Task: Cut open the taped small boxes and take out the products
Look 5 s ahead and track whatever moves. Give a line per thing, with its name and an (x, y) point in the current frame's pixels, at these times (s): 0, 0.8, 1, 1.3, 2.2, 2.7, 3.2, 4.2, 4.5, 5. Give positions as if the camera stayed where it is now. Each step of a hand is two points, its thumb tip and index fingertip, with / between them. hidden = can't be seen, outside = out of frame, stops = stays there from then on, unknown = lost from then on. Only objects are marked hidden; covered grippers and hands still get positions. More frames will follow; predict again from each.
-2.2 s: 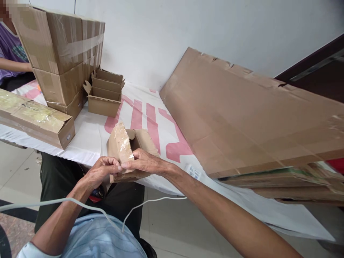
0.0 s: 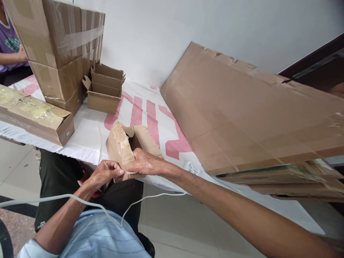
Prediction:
small brown cardboard box: (132, 150) (134, 149) (137, 148) (138, 148) (137, 148) (138, 149) (141, 155) (123, 159) (126, 157) (129, 152)
left hand: (127, 173)/(120, 176) (119, 175)/(124, 161) (117, 168)/(123, 157) (122, 168)/(126, 156) (120, 165)/(125, 154) (132, 176)/(120, 148) (125, 168)/(120, 141) (115, 161)/(113, 155) (119, 163)/(119, 141) (109, 164)/(112, 149)
right hand: (124, 171)/(134, 170) (121, 164)/(130, 164) (120, 159)/(127, 161) (121, 155)/(128, 160) (117, 149)/(126, 158) (131, 155)/(138, 166) (130, 172)/(137, 180) (137, 156)/(137, 153) (141, 153)/(140, 156) (163, 148)/(156, 149)

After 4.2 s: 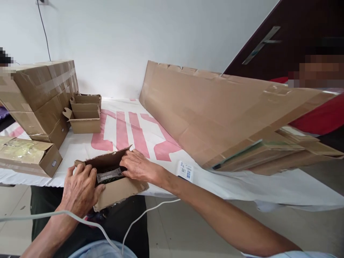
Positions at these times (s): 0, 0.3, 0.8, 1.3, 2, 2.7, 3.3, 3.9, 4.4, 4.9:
small brown cardboard box: (112, 179) (115, 176) (118, 170) (112, 169) (97, 166) stops
green and white tube: (109, 176) (109, 176) (109, 176) (103, 174) (86, 158) (88, 155) (90, 133) (94, 127) stops
left hand: (100, 183)/(97, 178) (105, 185)/(101, 163) (98, 187)/(99, 171) (93, 186)/(92, 186) (75, 176)/(76, 167) (97, 156)/(96, 150) (98, 143)/(98, 136) (100, 139)/(98, 135) (100, 140)/(98, 137) (100, 139)/(97, 138)
right hand: (123, 173)/(124, 170) (126, 169)/(127, 172) (145, 159)/(141, 161) (115, 176)/(114, 175) (107, 153)/(107, 151) (98, 148)/(93, 136) (96, 133)/(93, 120) (97, 127)/(94, 121) (96, 129)/(93, 124) (96, 129)/(91, 128)

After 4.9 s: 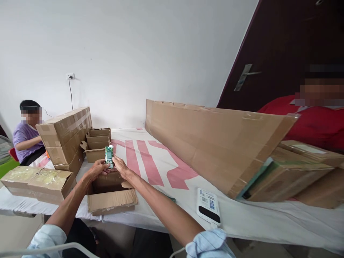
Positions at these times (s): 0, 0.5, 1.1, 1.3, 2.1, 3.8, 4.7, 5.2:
small brown cardboard box: (111, 193) (111, 193) (111, 193) (111, 193) (113, 192) (98, 161) (103, 144) (104, 140)
green and white tube: (109, 156) (109, 153) (98, 136) (96, 143) (105, 160) hidden hidden hidden
open empty cardboard box: (95, 150) (95, 150) (95, 150) (95, 150) (95, 150) (95, 150) (106, 130) (106, 129)
left hand: (114, 165)/(112, 165) (113, 163)/(112, 160) (105, 147)/(100, 143) (98, 152)/(96, 145) (102, 163)/(102, 158) (106, 171)/(93, 160) (108, 153)/(98, 143) (109, 148)/(99, 138)
right hand: (110, 157)/(106, 155) (111, 154)/(107, 150) (120, 148)/(114, 139) (128, 159)/(123, 160) (132, 176)/(128, 166) unknown

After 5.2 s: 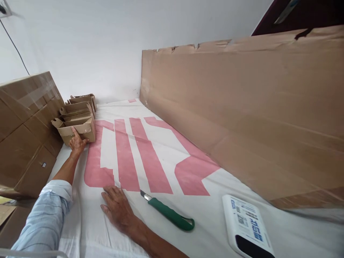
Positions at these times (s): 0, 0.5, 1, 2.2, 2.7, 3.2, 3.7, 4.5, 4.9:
small brown cardboard box: (76, 130) (72, 136) (66, 147) stops
green utility knife: (169, 212) (169, 212) (151, 206) (182, 221) (151, 203) (111, 220) outside outside (80, 246)
small taped cardboard box: (11, 222) (11, 222) (11, 222) (83, 234) (83, 237) (85, 232) (86, 241) (89, 236) (90, 234)
open empty cardboard box: (77, 113) (73, 120) stops
left hand: (87, 140)/(68, 128) (79, 147)/(64, 134) (66, 211)/(64, 183) outside/(37, 237) outside/(44, 233) outside/(46, 229) outside/(46, 242) unknown
right hand: (103, 205)/(101, 200) (103, 203)/(101, 199) (154, 207)/(151, 202) (154, 211)/(151, 199) (156, 210)/(153, 212) (118, 233)/(117, 226) outside outside (89, 237)/(101, 239)

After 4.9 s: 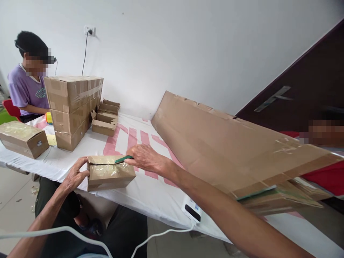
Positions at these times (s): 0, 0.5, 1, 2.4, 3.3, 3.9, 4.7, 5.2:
green utility knife: (123, 159) (147, 168) (152, 176) hidden (156, 178) stops
small taped cardboard box: (110, 173) (111, 173) (112, 173) (114, 170) (115, 174) (117, 172) (115, 174) (114, 174)
purple tissue pack: hidden hidden hidden hidden (111, 170) (111, 170) (107, 172) (104, 172)
left hand: (88, 172)/(93, 160) (90, 170)/(95, 158) (94, 169)/(96, 159) (94, 170)/(97, 154) (99, 175)/(98, 153) (98, 164)/(103, 155) (102, 179)/(92, 160) (102, 180)/(95, 159)
right hand: (126, 159)/(130, 162) (152, 169)/(150, 174) (153, 178)/(152, 177) (124, 151)/(125, 149) (120, 168)/(120, 159) (136, 162)/(132, 164) (110, 180)/(119, 175) (103, 172)/(114, 173)

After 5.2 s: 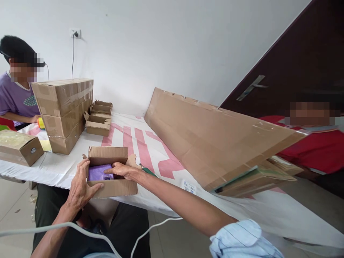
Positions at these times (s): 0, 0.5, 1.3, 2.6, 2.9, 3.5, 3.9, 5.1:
purple tissue pack: (101, 173) (102, 170) (108, 160) (104, 150) (105, 146) (103, 140) stops
left hand: (100, 181)/(91, 162) (102, 181)/(95, 158) (104, 173)/(97, 149) (97, 151)/(91, 140) (103, 153)/(100, 148) (102, 150)/(98, 145) (102, 150)/(97, 145) (103, 150)/(101, 138)
right hand: (101, 173)/(111, 173) (107, 167)/(112, 164) (115, 153)/(117, 149) (111, 150)/(112, 144) (114, 140)/(115, 141) (110, 138)/(109, 136) (109, 138)/(108, 136) (110, 142)/(112, 132)

